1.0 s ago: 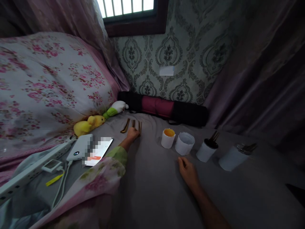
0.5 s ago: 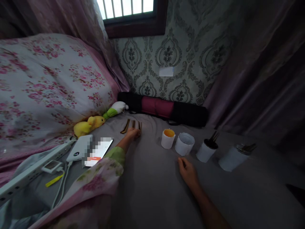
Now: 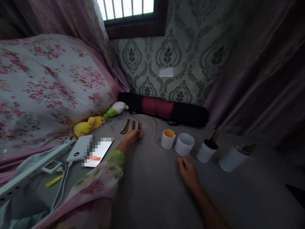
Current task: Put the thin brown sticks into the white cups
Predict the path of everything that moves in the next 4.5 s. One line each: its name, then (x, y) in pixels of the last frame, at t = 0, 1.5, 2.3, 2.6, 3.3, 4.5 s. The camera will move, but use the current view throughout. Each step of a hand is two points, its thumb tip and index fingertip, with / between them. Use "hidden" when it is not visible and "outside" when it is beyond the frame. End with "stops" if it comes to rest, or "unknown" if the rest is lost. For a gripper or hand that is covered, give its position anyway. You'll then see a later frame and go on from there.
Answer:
thin golden-brown stick-like utensil: (141, 128) (145, 137) (154, 143) (155, 142) (158, 138) (185, 153)
left hand: (140, 128)/(140, 129) (150, 146)/(150, 143) (161, 153)/(161, 151) (162, 154)/(163, 152) (160, 154)/(162, 151) (169, 167)/(175, 161)
right hand: (179, 159)/(178, 164) (179, 159)/(177, 163) (179, 159)/(177, 164) (179, 159)/(177, 164) (179, 160)/(177, 163) (182, 160)/(179, 158)

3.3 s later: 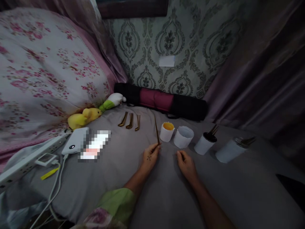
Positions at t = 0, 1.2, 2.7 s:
thin golden-brown stick-like utensil: (157, 131) (182, 146) (188, 152)
left hand: (159, 147)/(161, 143) (168, 159)/(174, 154) (170, 158)/(172, 155)
right hand: (178, 152)/(176, 155) (181, 153)/(178, 150) (186, 152)/(181, 151)

